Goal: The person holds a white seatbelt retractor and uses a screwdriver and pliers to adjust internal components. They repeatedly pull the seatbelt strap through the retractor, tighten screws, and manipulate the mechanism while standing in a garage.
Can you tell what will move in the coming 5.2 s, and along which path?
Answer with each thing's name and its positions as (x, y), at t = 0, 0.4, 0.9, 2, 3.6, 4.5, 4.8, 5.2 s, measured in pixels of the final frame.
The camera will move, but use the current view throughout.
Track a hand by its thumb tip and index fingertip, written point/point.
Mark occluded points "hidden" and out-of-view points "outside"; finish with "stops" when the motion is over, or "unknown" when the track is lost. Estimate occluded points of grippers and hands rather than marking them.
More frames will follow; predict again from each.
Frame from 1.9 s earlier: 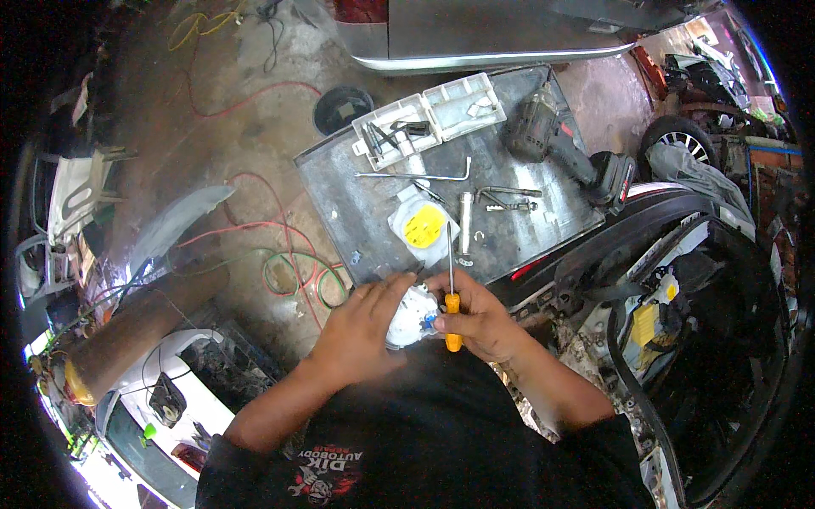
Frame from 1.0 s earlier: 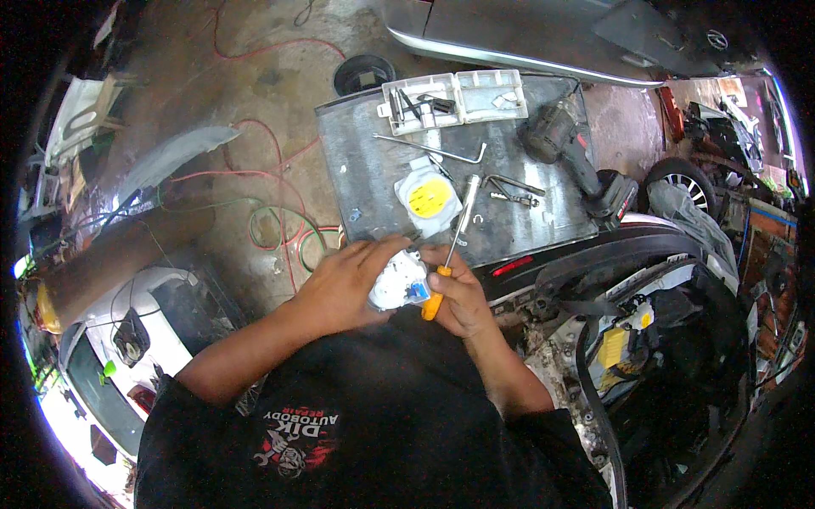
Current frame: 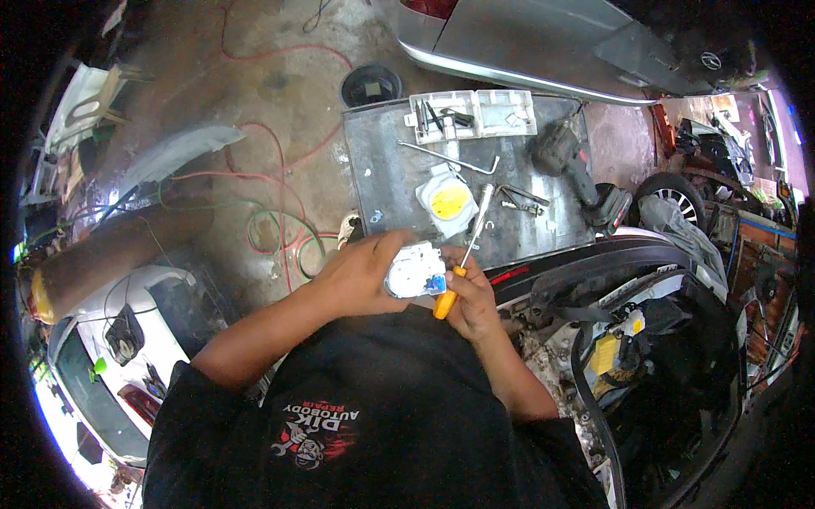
white plastic retractor housing with blue insert: (415, 271) (401, 281) (388, 282) (396, 274) (381, 180) (381, 189) (388, 191) (391, 192)
yellow-handled screwdriver: (461, 266) (482, 272) (463, 289) (447, 286) (438, 271) (451, 269) stops
metal seatbelt retractor frame: hidden (443, 264) (443, 264) hidden (403, 270) stops
left hand: (402, 298)/(412, 240) (383, 308)/(409, 251) (361, 301)/(401, 256) (376, 304)/(404, 242) (339, 156)/(397, 179) (337, 162)/(390, 175) (346, 168)/(396, 179) (342, 166)/(400, 177)
right hand: (444, 275)/(441, 251) (464, 283)/(462, 257) (483, 305)/(466, 284) (427, 303)/(432, 285) (421, 282)/(423, 279) (430, 280)/(434, 275) stops

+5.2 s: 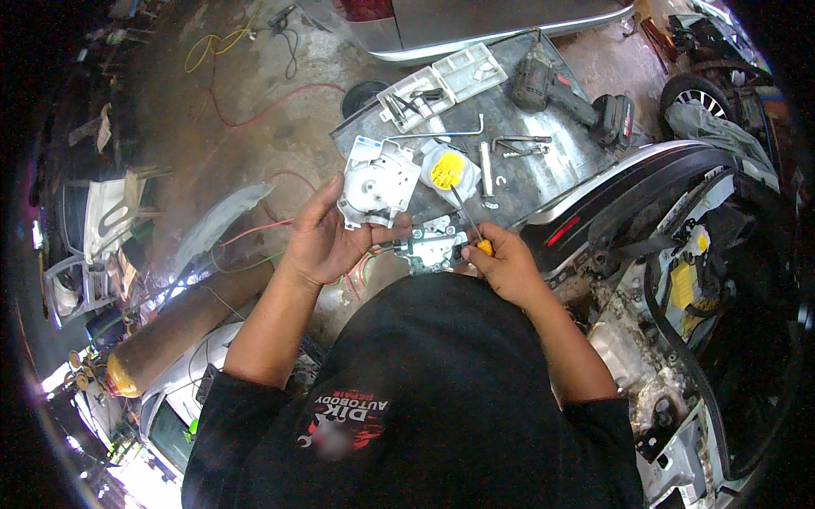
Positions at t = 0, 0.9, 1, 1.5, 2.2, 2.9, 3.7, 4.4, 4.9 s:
white plastic retractor housing with blue insert: (378, 182) (437, 226) (442, 233) (463, 247) (462, 256) (463, 263) (464, 259) (448, 249) (440, 251)
yellow-handled screwdriver: (480, 238) (504, 224) (501, 228) (507, 239) (504, 240) (499, 246) (506, 246) (499, 238) (505, 235)
metal seatbelt retractor frame: (430, 246) hidden hidden hidden (449, 221) stops
left hand: (327, 177)/(382, 166) (434, 267)/(416, 218) (437, 271)/(421, 224) (438, 267)/(438, 247) (439, 274)/(442, 251) (430, 274)/(449, 264) (428, 279)/(445, 271) (451, 302)/(442, 204) (445, 293)/(431, 191)
right hand: (461, 252)/(466, 247) (473, 248)/(489, 193) (473, 264)/(483, 193) (476, 289)/(476, 206) (486, 290)/(469, 211) (484, 296)/(467, 215) (482, 297)/(470, 214) (474, 282)/(476, 203) (474, 260)/(491, 242)

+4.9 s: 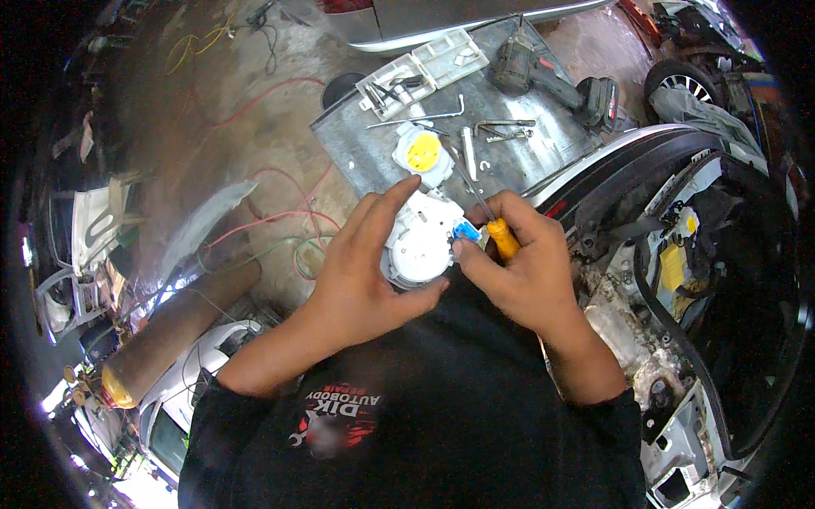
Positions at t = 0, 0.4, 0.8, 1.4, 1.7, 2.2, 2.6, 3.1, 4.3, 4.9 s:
white plastic retractor housing with blue insert: (425, 238) (419, 242) (424, 251) (401, 250) (401, 248) (403, 251) (402, 258) (405, 265) (397, 253) (397, 260)
yellow-handled screwdriver: (492, 219) (474, 233) (482, 230) (511, 275) (510, 290) (500, 297) (500, 291) (504, 296) (512, 305) (495, 297)
left hand: (432, 281)/(414, 177) (431, 281)/(410, 187) (447, 284)/(426, 213) (428, 269)/(411, 200) (428, 275)/(405, 203) (432, 279)/(405, 212) (425, 283)/(404, 220) (419, 288)/(415, 234) (422, 283)/(396, 206) (421, 280)/(398, 212)
right hand: (460, 246)/(477, 227) (461, 242)/(478, 232) (466, 243)/(481, 244) (548, 311)/(514, 265) (543, 322)/(512, 278) (526, 319)/(496, 276) (528, 329)/(502, 281) (531, 325)/(508, 290) (531, 329)/(508, 287) (523, 332)/(503, 285)

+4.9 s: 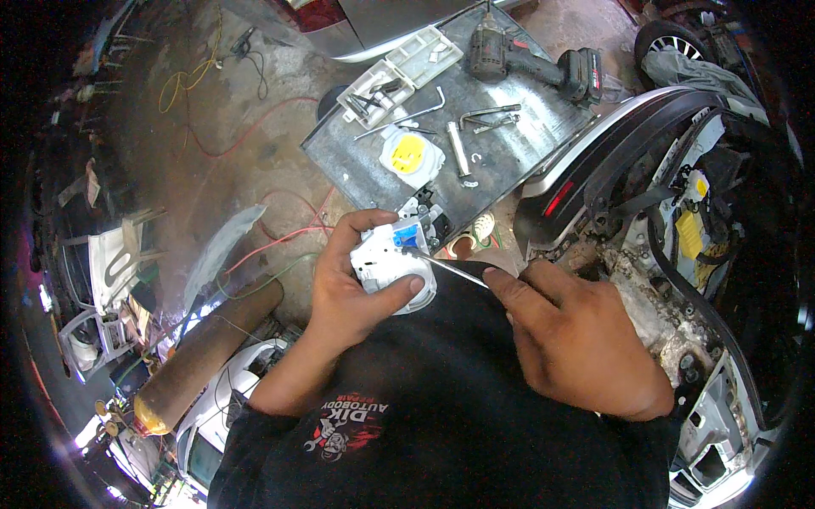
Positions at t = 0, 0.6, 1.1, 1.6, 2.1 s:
right hand: (526, 322)/(496, 276) (515, 320)/(487, 287) (502, 325)/(483, 276) (510, 330)/(493, 281) (519, 319)/(495, 280)

